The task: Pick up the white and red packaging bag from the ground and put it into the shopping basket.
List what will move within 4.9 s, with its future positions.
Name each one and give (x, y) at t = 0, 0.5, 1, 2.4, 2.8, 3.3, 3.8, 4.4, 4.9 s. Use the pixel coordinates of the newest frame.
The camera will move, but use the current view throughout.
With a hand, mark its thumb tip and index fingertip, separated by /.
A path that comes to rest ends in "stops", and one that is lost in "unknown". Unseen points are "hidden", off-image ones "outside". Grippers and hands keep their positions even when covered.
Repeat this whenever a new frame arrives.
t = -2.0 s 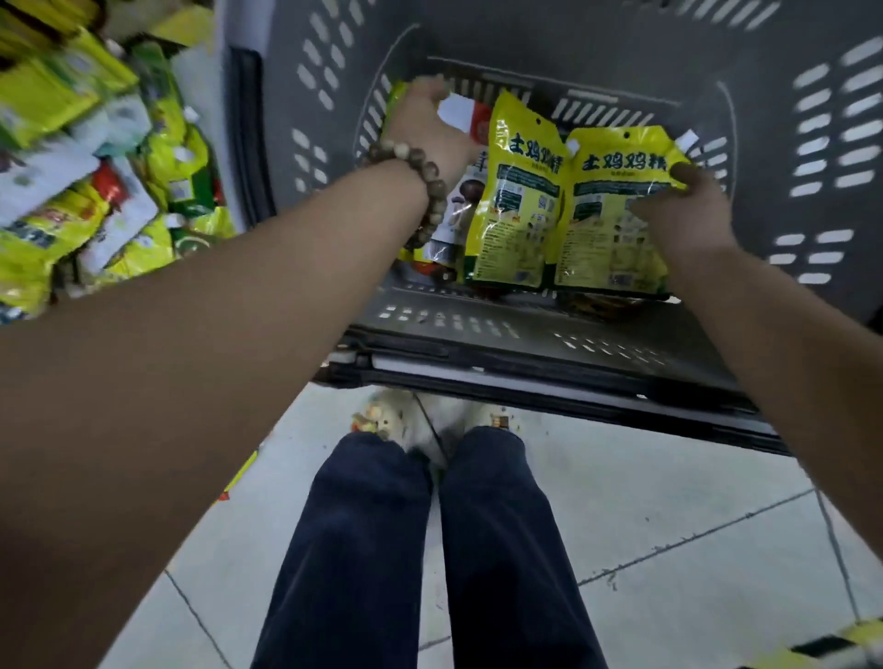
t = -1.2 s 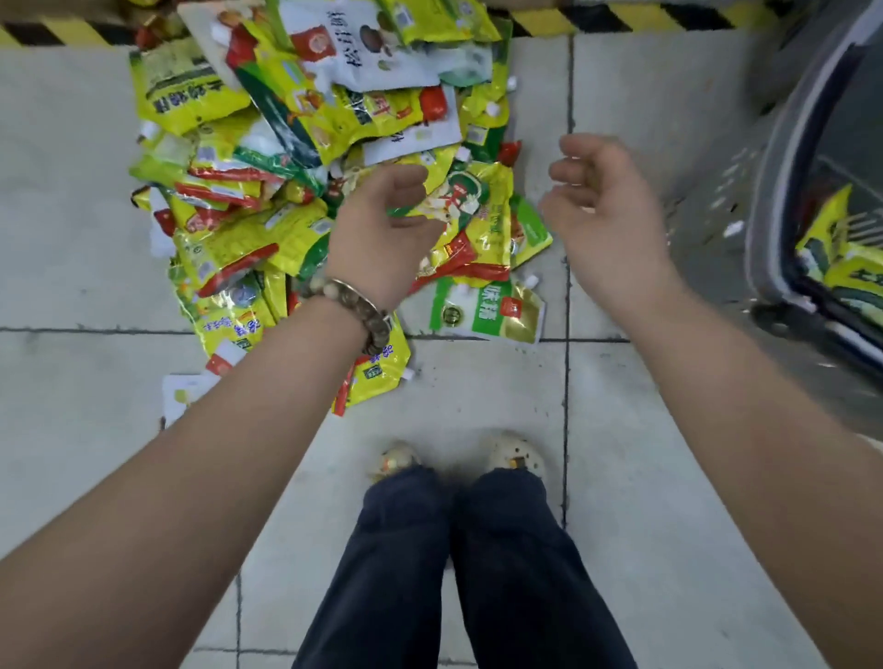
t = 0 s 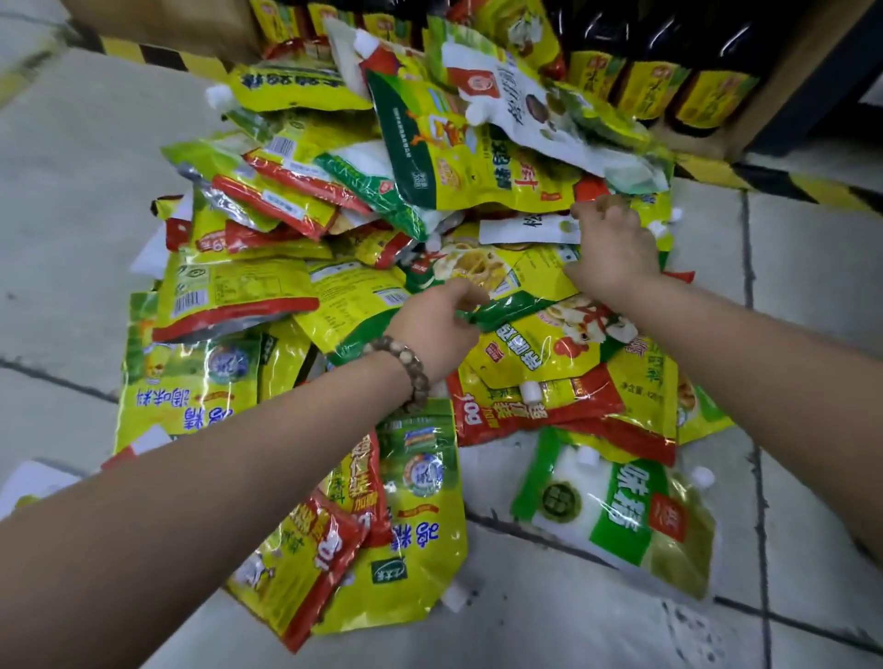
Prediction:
large white pouch with red label: (521, 103) (513, 96) hidden (440, 379) (441, 401) (455, 345) hidden hidden hidden
large yellow and red rooster bag: (640, 386) (640, 386) (640, 386) (644, 381) (764, 378) (690, 356) (480, 416) (398, 421) (391, 422)
left hand: (465, 322)/(485, 295) (464, 325)/(488, 303) (468, 286)/(472, 260) (433, 383)/(438, 374) (426, 377)/(450, 392) (447, 297)/(514, 323) (466, 362)/(455, 358) (382, 379)/(380, 371) (381, 386)/(383, 380)
right hand: (572, 262)/(578, 210) (528, 191)/(541, 142) (549, 105)/(533, 86) (626, 364)/(629, 364) (834, 356)/outside (850, 365)/(853, 324) (597, 393)/(593, 407) (531, 335)/(567, 338) (550, 293)/(572, 293)

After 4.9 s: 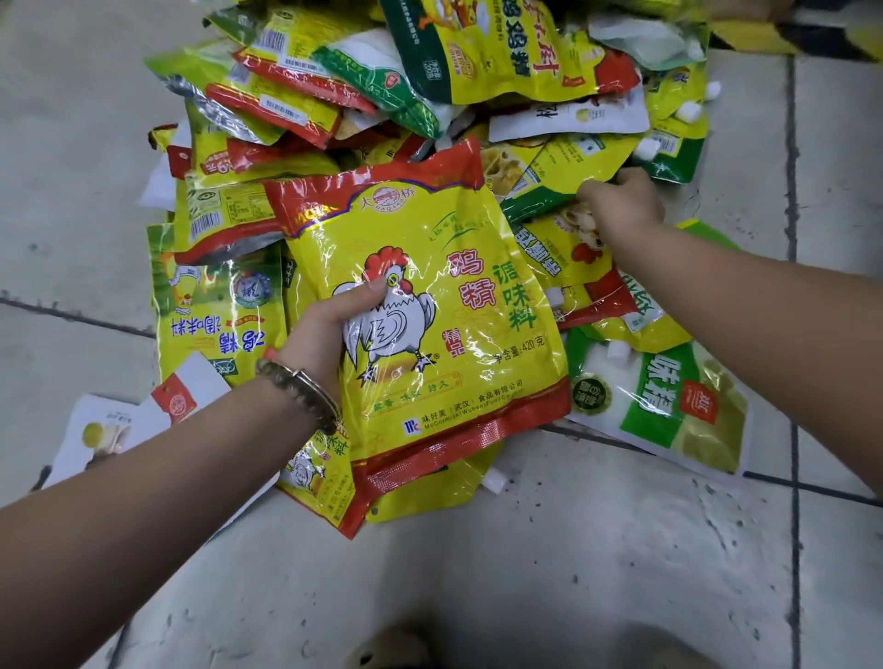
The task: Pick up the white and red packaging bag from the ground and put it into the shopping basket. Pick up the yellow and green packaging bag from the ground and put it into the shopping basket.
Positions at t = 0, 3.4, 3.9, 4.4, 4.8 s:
large yellow and red rooster bag: (421, 317) outside outside outside hidden
yellow and dark green spouted pouch with mascot: (566, 241) outside outside hidden hidden
right hand: (573, 187)/(596, 189) outside outside unknown

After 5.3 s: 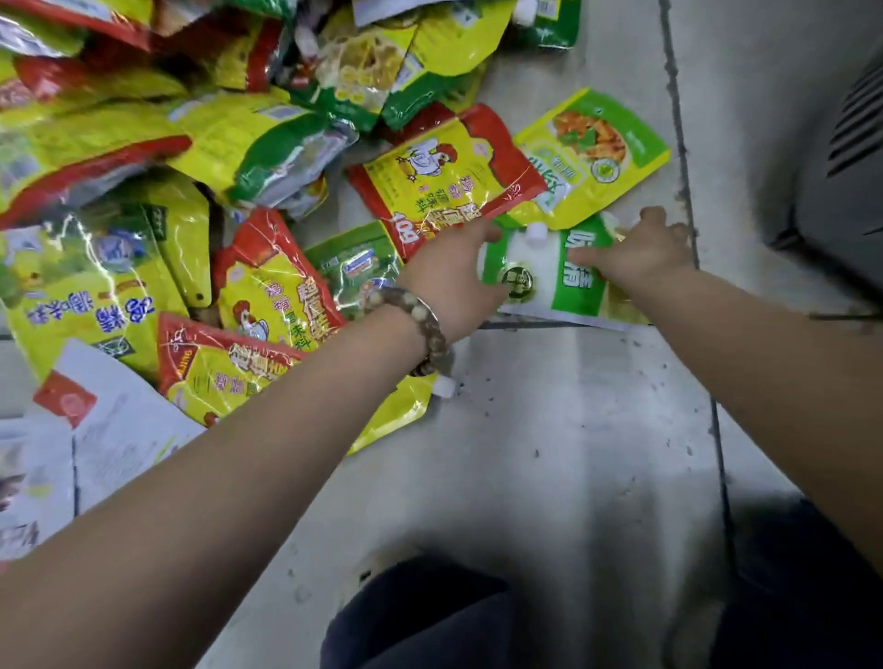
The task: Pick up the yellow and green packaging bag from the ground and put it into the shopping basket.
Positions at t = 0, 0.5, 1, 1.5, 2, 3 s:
green and white spouted MSG pouch: (563, 273) (578, 285) (566, 302) (463, 301) (402, 271) (259, 299)
yellow and light green spouted pouch with food picture: (586, 154) (586, 154) (586, 154) (577, 149) (622, 144) (362, 302)
small red-edged yellow rooster packet: (444, 177) (444, 177) (444, 177) (444, 177) (444, 177) (440, 144)
left hand: (503, 284)/(497, 228) (504, 274)/(500, 220) (552, 305)/(562, 278) (450, 302)/(447, 286) (401, 256)/(391, 271) (324, 296)/(318, 289)
right hand: (567, 249)/(641, 220) (598, 255)/(622, 241) (576, 251)/(571, 215) (565, 178)/(553, 186) (626, 151)/(656, 146) (420, 181)/(421, 197)

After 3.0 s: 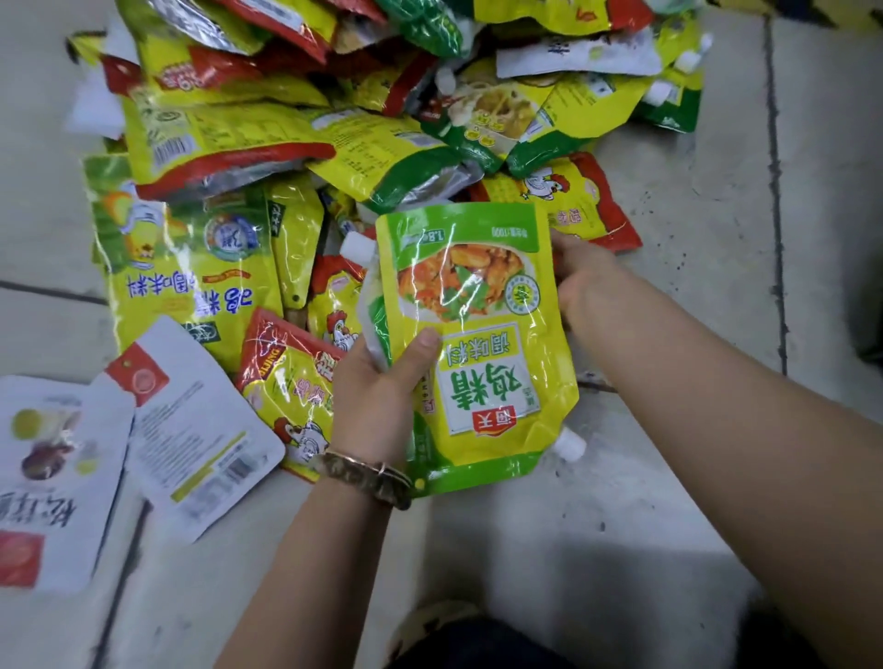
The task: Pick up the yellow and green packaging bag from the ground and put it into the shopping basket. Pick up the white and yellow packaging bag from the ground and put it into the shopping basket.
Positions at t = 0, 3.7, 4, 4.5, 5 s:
green and white spouted MSG pouch: (373, 314) outside outside hidden hidden
yellow and light green spouted pouch with food picture: (476, 338) outside outside hidden hidden
small red-edged yellow rooster packet: (566, 200) outside outside hidden hidden
left hand: (444, 325)/(438, 317) outside unknown
right hand: (526, 228)/(524, 244) outside unknown

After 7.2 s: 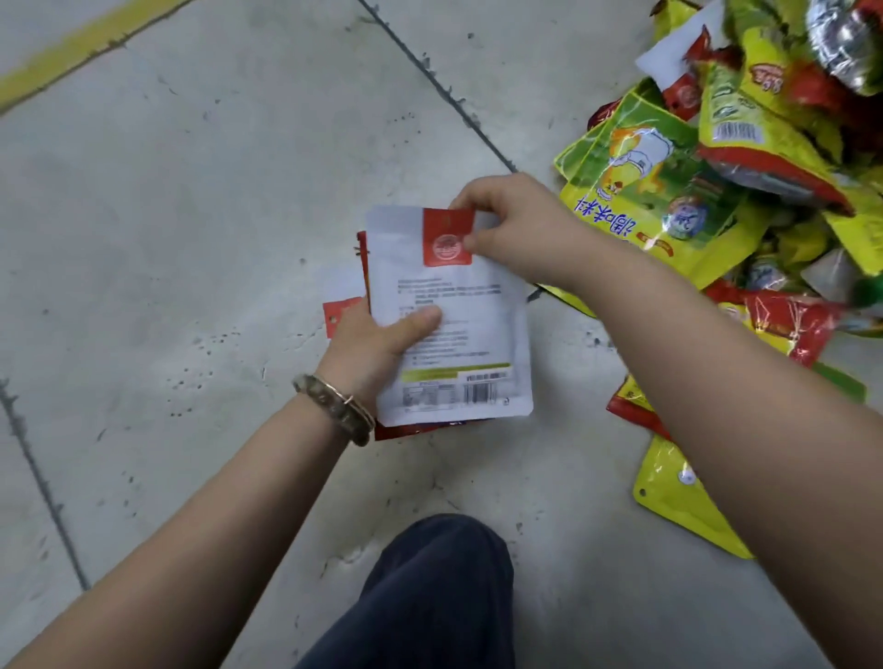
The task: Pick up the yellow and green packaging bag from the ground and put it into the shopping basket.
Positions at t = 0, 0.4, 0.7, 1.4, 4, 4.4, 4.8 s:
small red-edged yellow rooster packet: (403, 429) (343, 396) (359, 399) (427, 407) hidden hidden hidden
small white packet with red label and barcode: (448, 314) (291, 302) (312, 309) (407, 296) outside hidden hidden
small white packet with mushroom picture: (345, 301) (410, 299) (461, 283) (692, 180) hidden hidden hidden
left hand: (443, 310)/(434, 293) (290, 302)/(273, 292) (307, 307)/(293, 298) (403, 299)/(399, 279) unknown
right hand: (464, 238)/(439, 222) (404, 334)/(414, 265) (466, 313)/(496, 228) (665, 215)/(685, 190) unknown

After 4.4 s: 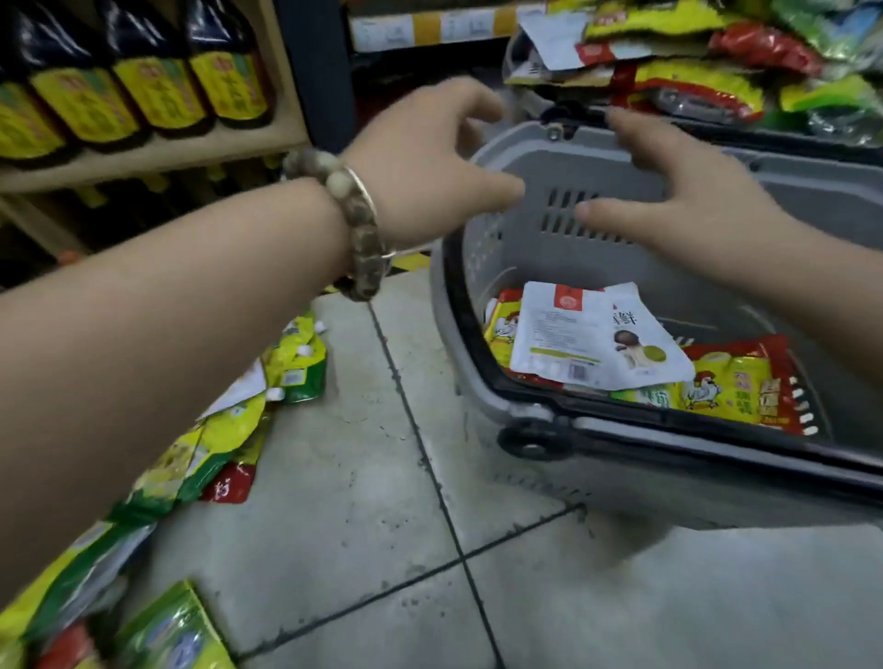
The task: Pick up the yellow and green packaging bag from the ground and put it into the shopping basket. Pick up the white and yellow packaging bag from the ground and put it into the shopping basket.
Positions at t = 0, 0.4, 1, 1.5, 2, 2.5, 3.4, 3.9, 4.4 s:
yellow and green spouted pouch with blue lettering: (172, 635) (172, 635) (172, 635) (172, 635) outside outside outside outside outside
yellow pouch with dark green base and barcode: (71, 565) (71, 565) (71, 565) (71, 565) (71, 565) (71, 565) (71, 565) (73, 552) (105, 568)
left hand: (540, 193)/(506, 109) (63, 519)/(40, 421) outside outside outside outside outside outside outside
right hand: (568, 204)/(597, 97) (131, 470)/(121, 374) outside/(124, 662) outside outside outside/(160, 640) (95, 594)/(132, 579) (103, 562)/(98, 568) (154, 574)/(149, 571)

